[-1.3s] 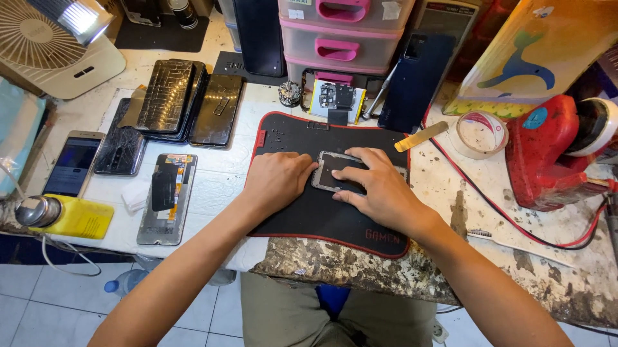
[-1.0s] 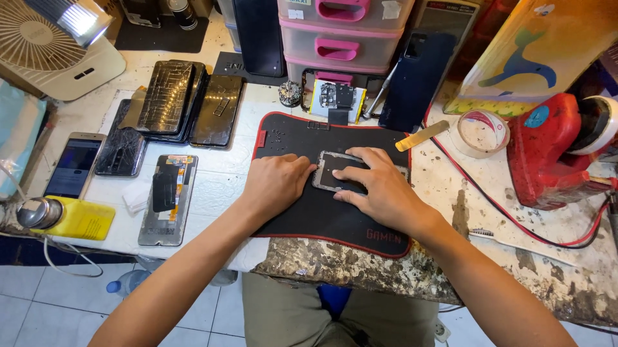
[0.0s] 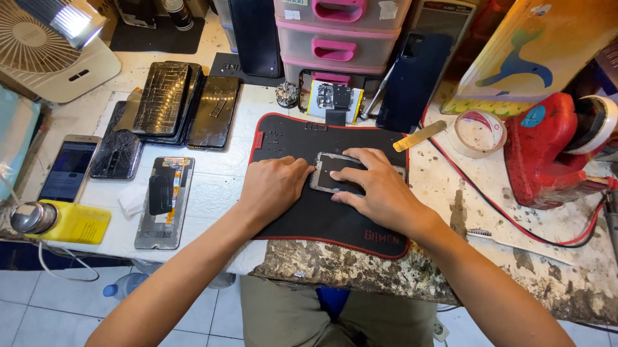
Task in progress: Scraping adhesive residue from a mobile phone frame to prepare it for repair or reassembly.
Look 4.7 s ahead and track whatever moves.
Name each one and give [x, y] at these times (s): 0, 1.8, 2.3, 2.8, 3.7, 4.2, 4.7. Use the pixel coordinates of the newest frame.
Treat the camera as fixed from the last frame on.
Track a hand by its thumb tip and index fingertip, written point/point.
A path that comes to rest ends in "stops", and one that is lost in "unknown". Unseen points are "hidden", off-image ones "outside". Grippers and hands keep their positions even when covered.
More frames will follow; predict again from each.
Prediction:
metal tweezers: hidden [273, 122] [273, 125] hidden hidden hidden [266, 139]
brown rubber air blower bulb: hidden hidden hidden outside [299, 145] [312, 156] [377, 138]
left hand: [307, 164]/[297, 178] [274, 131]/[268, 126] [274, 131]/[269, 127] [277, 130]/[267, 137] [276, 135]/[272, 133] [270, 130]/[272, 133] [246, 119]/[251, 121]

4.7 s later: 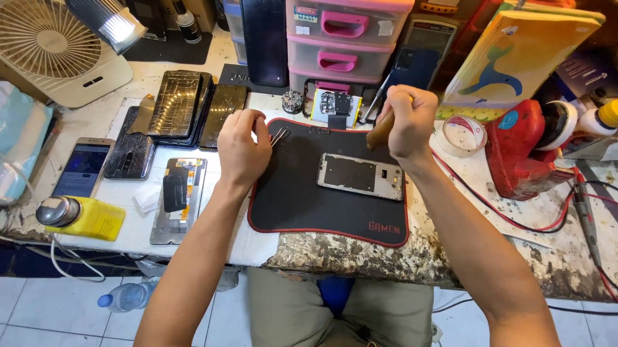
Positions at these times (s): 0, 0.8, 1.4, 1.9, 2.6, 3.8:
grey phone frame with black panel: [360, 176] [360, 176] [360, 176] [360, 176] [360, 176] [333, 155]
metal tweezers: [277, 137] [285, 132] [287, 133] [288, 132] hidden [268, 148]
brown rubber air blower bulb: [383, 128] [401, 148] [422, 130] [393, 148] [446, 168] [446, 168]
left hand: [259, 119]/[264, 120] [276, 126]/[283, 128] [277, 127]/[283, 130] [279, 129]/[285, 131] [283, 133]/[288, 134] [311, 144]/[315, 147]
right hand: [383, 98]/[378, 125] [390, 121]/[389, 146] [412, 105]/[407, 129] [369, 124]/[382, 148] [365, 193]/[365, 161] [374, 139]/[370, 148]

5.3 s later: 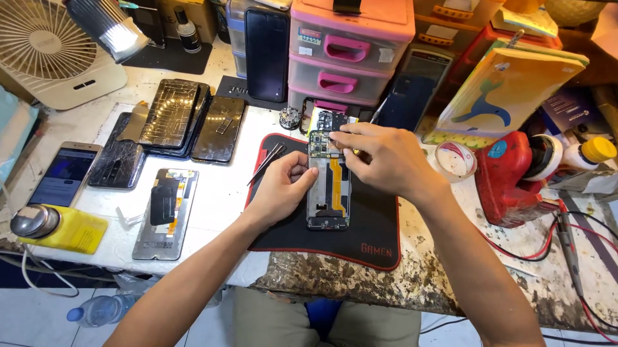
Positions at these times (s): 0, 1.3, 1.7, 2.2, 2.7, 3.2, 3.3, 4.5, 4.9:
grey phone frame with black panel: [328, 180] [337, 196] [337, 186] [297, 182] [300, 192] [298, 196] [299, 195] [293, 191] [295, 199]
brown rubber air blower bulb: hidden hidden hidden [333, 213] [350, 120] [328, 128] [330, 133] [473, 176] [419, 225]
white cleaning brush: [514, 267] [514, 267] [514, 267] [514, 267] [514, 267] [514, 267] [514, 267] [514, 267] [487, 260]
left hand: [313, 169]/[313, 170] [300, 146]/[327, 139] [287, 149]/[312, 130] [282, 142]/[316, 139] [299, 146]/[325, 156] [301, 148]/[326, 158] [301, 146]/[328, 157] [293, 148]/[327, 158] [295, 154]/[336, 175]
right hand: [352, 150]/[337, 140] [368, 195]/[335, 177] [343, 170]/[332, 168] [310, 172]/[314, 188] [331, 87]/[320, 109] [308, 97]/[301, 124] [321, 100]/[321, 129] [416, 169]/[421, 161] [478, 265]/[482, 265]

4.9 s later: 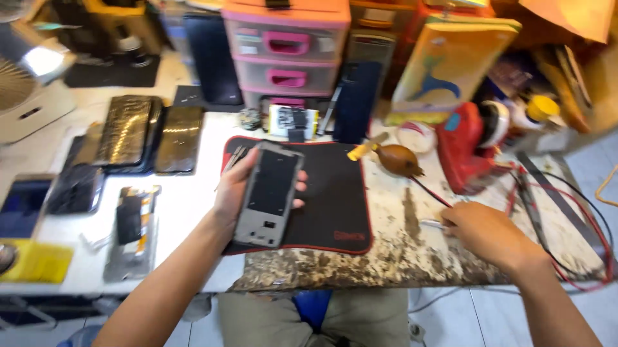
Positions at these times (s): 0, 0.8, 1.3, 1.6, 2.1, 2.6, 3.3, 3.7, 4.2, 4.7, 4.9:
grey phone frame with black panel: [269, 195] [278, 202] [275, 198] [274, 196] [277, 196] [283, 199] [262, 176] [227, 154] [197, 141] [203, 148] [213, 155]
white cleaning brush: [454, 227] [309, 106] [307, 127] [308, 125] [310, 128] [323, 125] [261, 158] [219, 190] [279, 201] [303, 170] [279, 185]
left hand: [257, 148]/[302, 165] [277, 155]/[313, 173] [272, 152]/[310, 160] [270, 150]/[310, 158] [273, 150]/[310, 155] [282, 158]/[317, 162] [234, 138]/[262, 128] [184, 131]/[220, 112] [151, 122]/[186, 98] [156, 129]/[188, 107] [162, 132]/[190, 121]
right hand: [452, 235]/[455, 234] [322, 118]/[324, 125] [307, 136]/[313, 145] [308, 138]/[317, 150] [310, 136]/[318, 150] [316, 124]/[320, 135] [276, 154]/[259, 144] [236, 190]/[217, 179] [291, 208]/[272, 198] [308, 176]/[292, 164] [293, 184]/[278, 173]

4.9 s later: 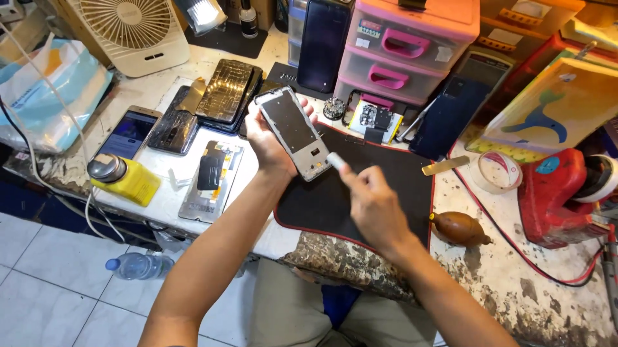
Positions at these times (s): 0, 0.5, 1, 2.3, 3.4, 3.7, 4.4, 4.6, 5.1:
grey phone frame with black panel: [295, 134] [304, 144] [272, 118] [316, 138] [320, 142] [321, 141] [318, 142] [317, 142] [311, 146]
metal tweezers: [317, 137] [317, 137] [317, 137] [353, 134] [340, 152] [339, 152] [328, 176] [325, 187] [326, 187]
white cleaning brush: [352, 177] [350, 174] [376, 171] [397, 182] stops
left hand: [258, 102]/[287, 98] [271, 107]/[300, 107] [236, 89]/[264, 83] [309, 97]/[325, 95] [320, 102]/[334, 100] [319, 102]/[333, 100] [314, 103]/[327, 99] [313, 103]/[326, 99] [298, 109]/[311, 100]
right hand: [359, 180]/[347, 166] [354, 179]/[342, 166] [372, 177]/[365, 162] [365, 152]/[359, 142] [347, 158]/[341, 156] [348, 158]/[342, 156] [338, 184]/[334, 183] [335, 195]/[330, 194] [333, 193]/[330, 193]

